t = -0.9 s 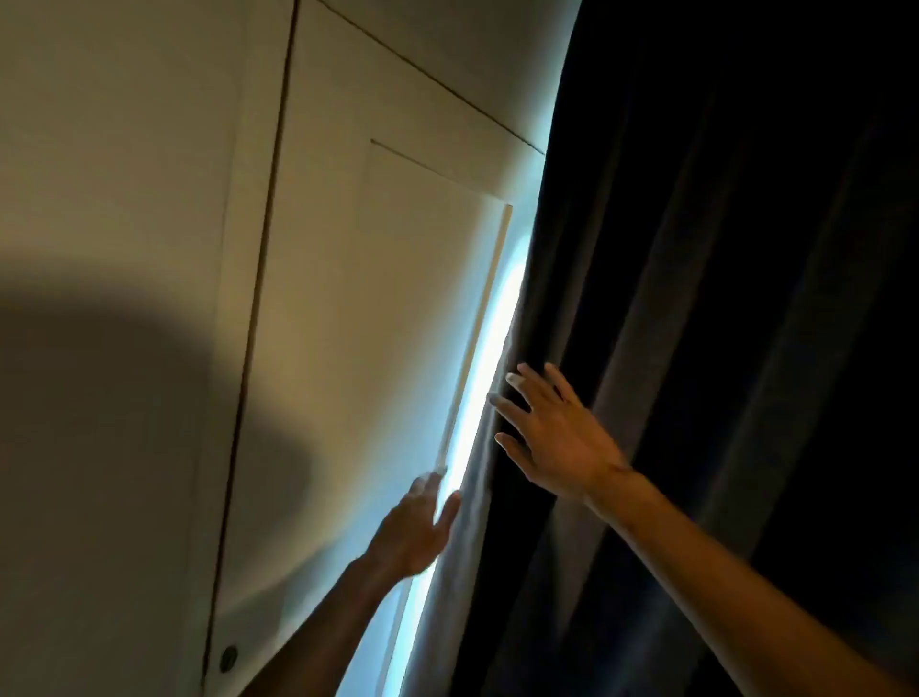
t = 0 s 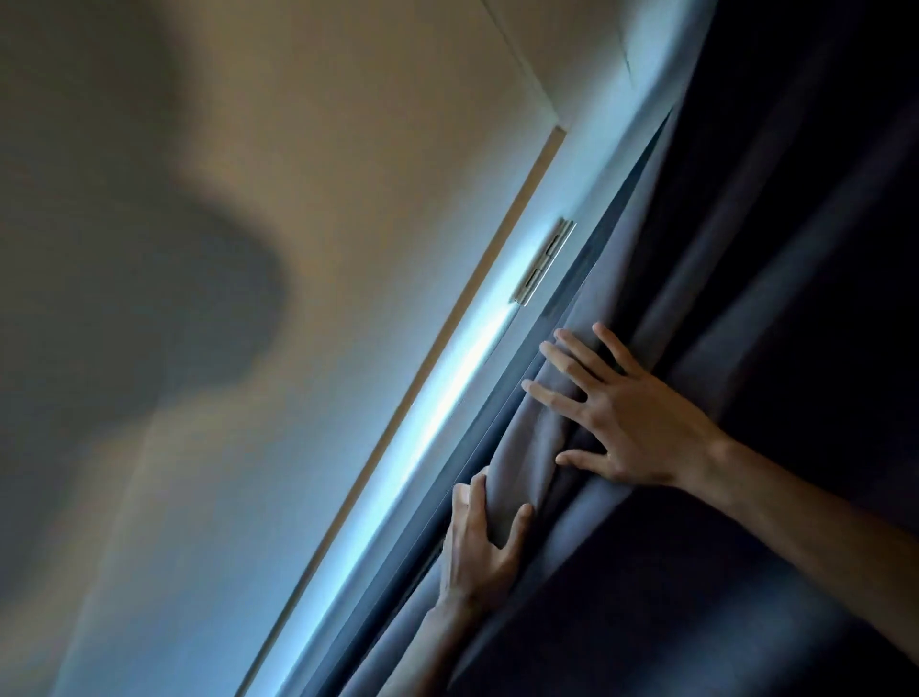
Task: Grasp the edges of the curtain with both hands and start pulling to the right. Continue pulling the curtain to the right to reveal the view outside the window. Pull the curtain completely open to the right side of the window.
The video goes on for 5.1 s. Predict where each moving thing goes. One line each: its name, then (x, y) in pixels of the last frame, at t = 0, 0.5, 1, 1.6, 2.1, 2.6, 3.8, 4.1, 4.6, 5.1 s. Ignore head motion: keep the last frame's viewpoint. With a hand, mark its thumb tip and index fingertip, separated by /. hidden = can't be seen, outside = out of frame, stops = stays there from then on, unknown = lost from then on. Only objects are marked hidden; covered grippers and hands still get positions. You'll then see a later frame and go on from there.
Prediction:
dark gray curtain: (732, 374) (730, 424) (780, 437) (784, 444) (793, 476) (894, 522) hidden hidden hidden hidden
left hand: (531, 508)/(503, 474) (562, 560)/(537, 510) (556, 573)/(557, 544) (545, 557)/(568, 567) (575, 574)/(580, 567) (594, 632)/(603, 626) outside unknown
right hand: (559, 454)/(532, 372) (598, 462)/(582, 405) (603, 485)/(594, 419) (567, 486)/(587, 409) (590, 484)/(625, 421) (616, 510)/(657, 430) outside unknown

